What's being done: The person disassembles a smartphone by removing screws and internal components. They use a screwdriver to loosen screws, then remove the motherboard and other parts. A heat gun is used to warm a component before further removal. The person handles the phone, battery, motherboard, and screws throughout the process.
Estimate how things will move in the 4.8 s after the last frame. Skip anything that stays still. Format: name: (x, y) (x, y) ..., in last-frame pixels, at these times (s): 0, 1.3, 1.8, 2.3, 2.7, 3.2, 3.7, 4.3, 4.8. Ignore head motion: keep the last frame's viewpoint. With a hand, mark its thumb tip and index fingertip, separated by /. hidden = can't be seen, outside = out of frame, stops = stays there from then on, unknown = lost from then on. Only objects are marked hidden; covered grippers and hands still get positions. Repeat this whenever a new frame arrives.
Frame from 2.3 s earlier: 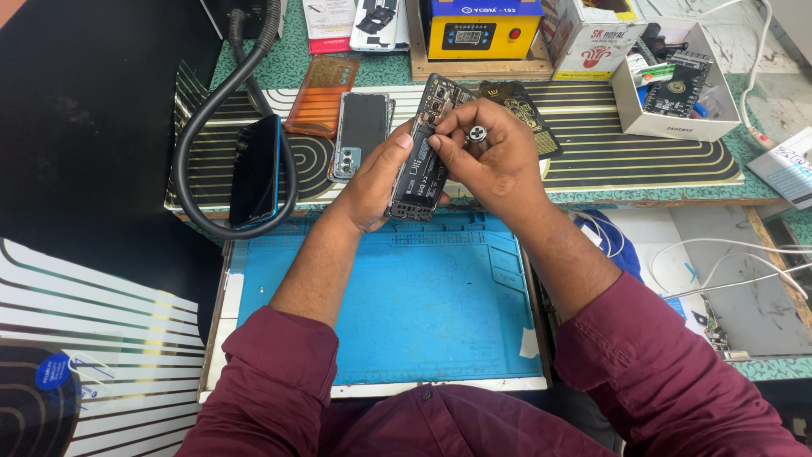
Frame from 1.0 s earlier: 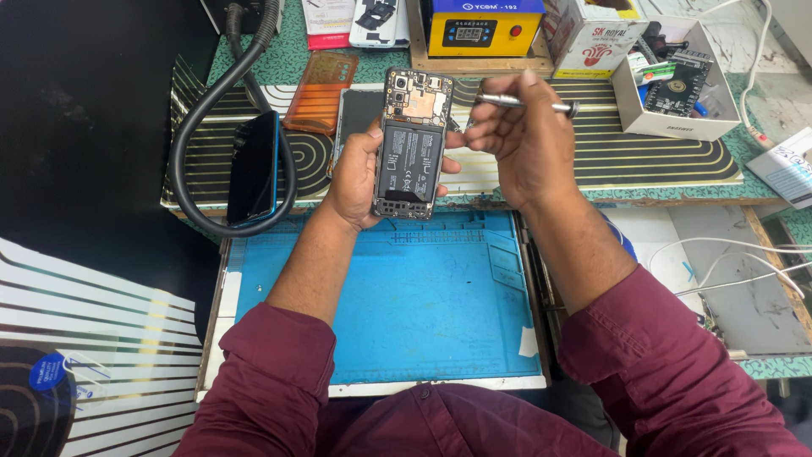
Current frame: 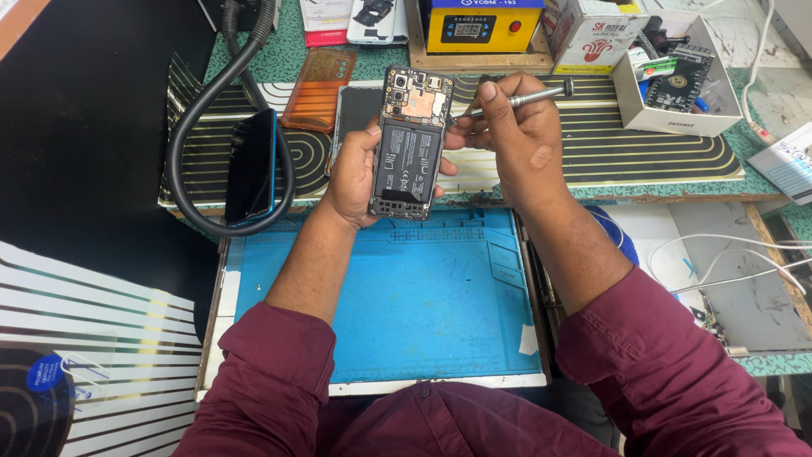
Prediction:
silver precision screwdriver: (518, 100) (500, 107) (500, 108) (505, 106) (508, 104) (522, 107) (493, 124) (505, 112) (502, 111)
phone motherboard with copper shield: (419, 96) (414, 93) (415, 94) (420, 95) (424, 106) (425, 112) (424, 113) (440, 92) (452, 87)
left hand: (379, 121)/(438, 111) (373, 121)/(437, 124) (374, 121)/(440, 124) (365, 97)/(444, 116) (376, 101)/(443, 119) (380, 104)/(445, 123) (382, 105)/(447, 122) (365, 96)/(440, 125) (358, 96)/(434, 113)
right hand: (488, 89)/(487, 106) (478, 93)/(472, 111) (478, 94)/(470, 111) (480, 93)/(477, 111) (470, 98)/(470, 102) (502, 84)/(479, 95) (454, 118)/(448, 89) (452, 116)/(471, 105) (455, 114)/(476, 106)

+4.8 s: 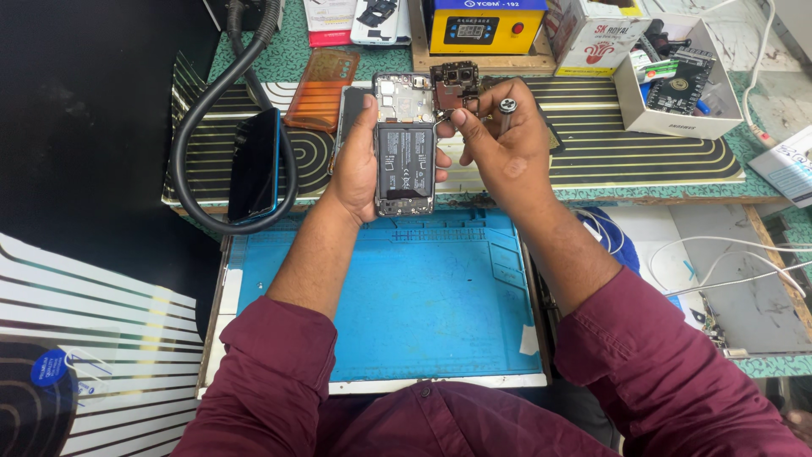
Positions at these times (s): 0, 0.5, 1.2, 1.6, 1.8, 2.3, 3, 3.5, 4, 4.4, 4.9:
opened smartphone chassis with battery: (405, 145) (404, 143) (363, 95) (373, 117) (372, 123) (372, 125) (390, 110) (414, 99) (411, 97) (392, 95) (399, 97)
silver precision screwdriver: (505, 112) (512, 112) (523, 100) (515, 106) (513, 104) (504, 105) (480, 118) (476, 118) (480, 129) (447, 172) (451, 170)
phone motherboard with copper shield: (455, 88) (473, 80) (496, 74) (494, 80) (491, 81) (480, 85) (455, 118) (460, 126) hidden hidden hidden
black phone speaker module: (405, 207) (404, 205) (383, 160) (359, 168) (359, 170) (360, 171) (379, 173) (414, 165) (429, 160) (411, 162) (413, 165)
left hand: (362, 96)/(437, 113) (363, 95)/(430, 99) (353, 75)/(384, 63) (385, 103)/(383, 79) (382, 114)/(369, 86) (370, 111)/(357, 79) (381, 105)/(382, 70) (401, 105)/(395, 66) (404, 106)/(385, 68) (355, 98)/(384, 84) (357, 109)/(418, 92)
right hand: (458, 114)/(479, 106) (471, 107)/(491, 109) (489, 99)/(506, 94) (482, 104)/(499, 98) (481, 106)/(496, 97) (478, 103)/(488, 94) (457, 123)/(472, 103) (448, 135)/(460, 113) (450, 128)/(448, 95) (418, 189)/(434, 88) (416, 183)/(433, 94)

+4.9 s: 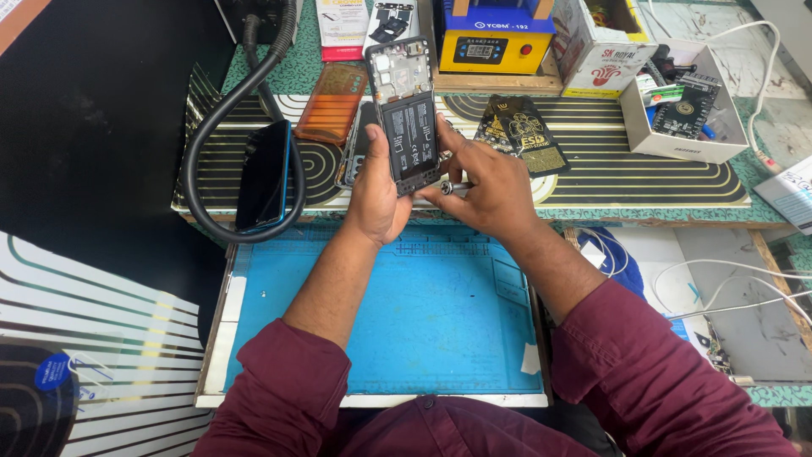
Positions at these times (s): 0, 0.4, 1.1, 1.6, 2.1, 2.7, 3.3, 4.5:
opened smartphone chassis with battery: (406, 117) (409, 123) (412, 125) (419, 125) (418, 126) (394, 122) (385, 123) (363, 123)
silver precision screwdriver: (455, 188) (480, 170) (456, 193) (443, 201) (440, 206) (450, 198) (548, 115) (490, 145)
black phone speaker module: (417, 183) (416, 186) (414, 189) (418, 189) (423, 190) (433, 184) (512, 99) (465, 143)
left hand: (365, 127)/(425, 111) (362, 119)/(432, 111) (360, 119)/(427, 109) (369, 122)/(441, 121) (369, 122)/(446, 125) (346, 121)/(411, 105) (336, 124)/(401, 101) (318, 130)/(372, 99)
right hand: (421, 199)/(439, 114) (443, 163)/(446, 130) (423, 199)/(424, 165) (414, 205)/(419, 170) (415, 206)/(422, 171) (440, 187)/(434, 177) (506, 108)/(515, 84) (475, 149)/(476, 137)

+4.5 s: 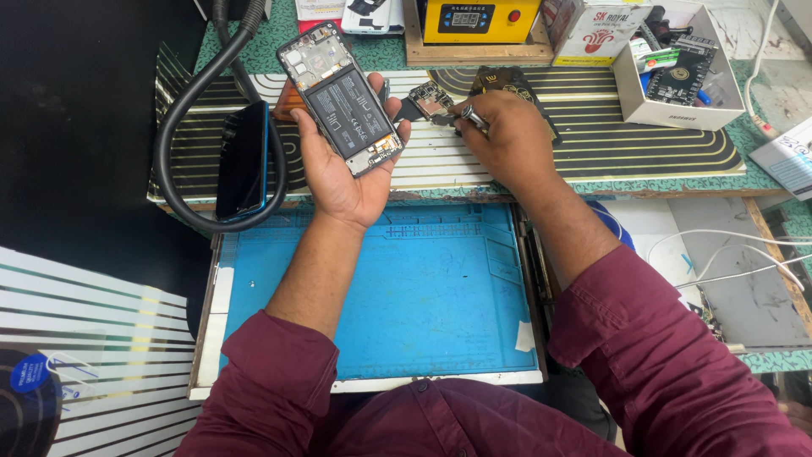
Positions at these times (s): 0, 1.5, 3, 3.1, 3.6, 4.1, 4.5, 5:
opened smartphone chassis with battery: (340, 99) (337, 99) (344, 99) (345, 99) (355, 99) (362, 100) (370, 102) (374, 104)
silver precision screwdriver: (476, 119) (472, 132) (500, 91) (501, 91) (461, 126) (453, 133) (457, 128) (458, 128)
black phone speaker module: (449, 118) (450, 129) (468, 83) (462, 83) (430, 127) (430, 137) (437, 140) (437, 140)
left hand: (292, 108)/(348, 72) (292, 109)/(348, 73) (293, 104)/(354, 73) (293, 105)/(356, 73) (309, 97)/(377, 76) (320, 98)/(385, 77) (326, 99)/(391, 81) (331, 99)/(397, 86)
right hand: (460, 124)/(461, 112) (457, 142)/(462, 134) (479, 90)/(485, 80) (477, 90)/(482, 83) (446, 129)/(443, 113) (441, 136)/(433, 109) (446, 129)/(442, 116) (451, 132)/(444, 117)

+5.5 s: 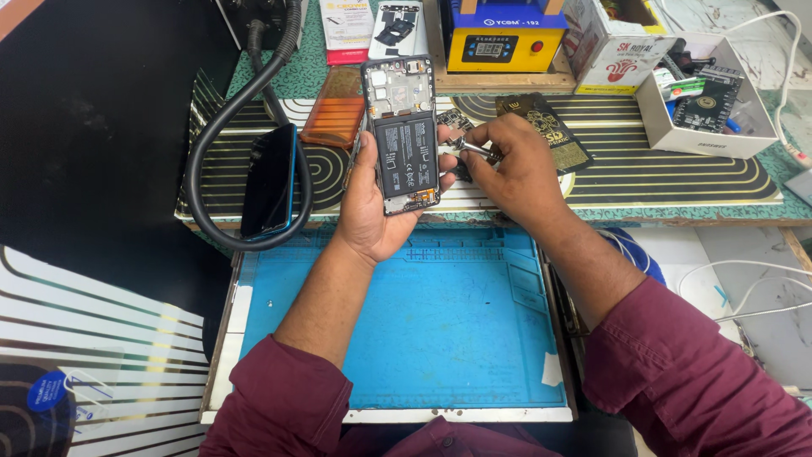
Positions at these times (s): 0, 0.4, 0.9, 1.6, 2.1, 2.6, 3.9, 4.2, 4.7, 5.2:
silver precision screwdriver: (476, 149) (476, 145) (471, 151) (487, 132) (488, 127) (499, 120) (471, 140) (479, 146) (492, 156) (492, 156)
left hand: (361, 131)/(425, 117) (359, 129)/(426, 117) (362, 130)/(426, 116) (359, 130)/(425, 118) (361, 131)/(426, 119) (360, 132)/(425, 119) (371, 138)/(428, 120) (357, 136)/(415, 116) (344, 140)/(412, 118) (337, 145)/(409, 113)
right hand: (467, 157)/(474, 142) (476, 156)/(475, 140) (468, 157)/(460, 142) (484, 134)/(483, 124) (498, 117)/(489, 140) (472, 139)/(501, 141) (478, 146)/(480, 132) (461, 149)/(473, 150) (449, 209)/(450, 188) (456, 204)/(458, 172)

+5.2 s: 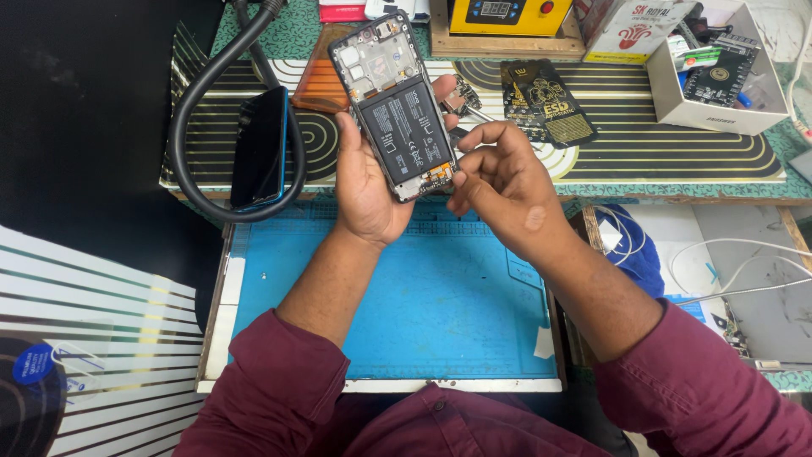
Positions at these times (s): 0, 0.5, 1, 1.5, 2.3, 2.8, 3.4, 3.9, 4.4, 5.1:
opened smartphone chassis with battery: (395, 108) (397, 113) (433, 133) (456, 137) (552, 102) stops
blue smartphone with black screen: (259, 149) (259, 149) (259, 149) (259, 149) (259, 149) (270, 129) (284, 145) (348, 66) (339, 63) (339, 63)
left hand: (333, 110)/(414, 75) (344, 112)/(418, 83) (377, 118)/(457, 96) (428, 155)/(461, 114) (482, 174)/(503, 155) (292, 133)/(248, 112) (309, 150)/(267, 87) (373, 82)/(326, 45) outside outside
right hand: (463, 179)/(466, 143) (454, 182)/(456, 146) (457, 169)/(451, 159) (459, 185)/(472, 117) (535, 130)/(579, 80) (534, 129)/(571, 91) (537, 129)/(575, 89) (539, 130)/(580, 89) (539, 132)/(575, 92) (544, 127)/(577, 91)

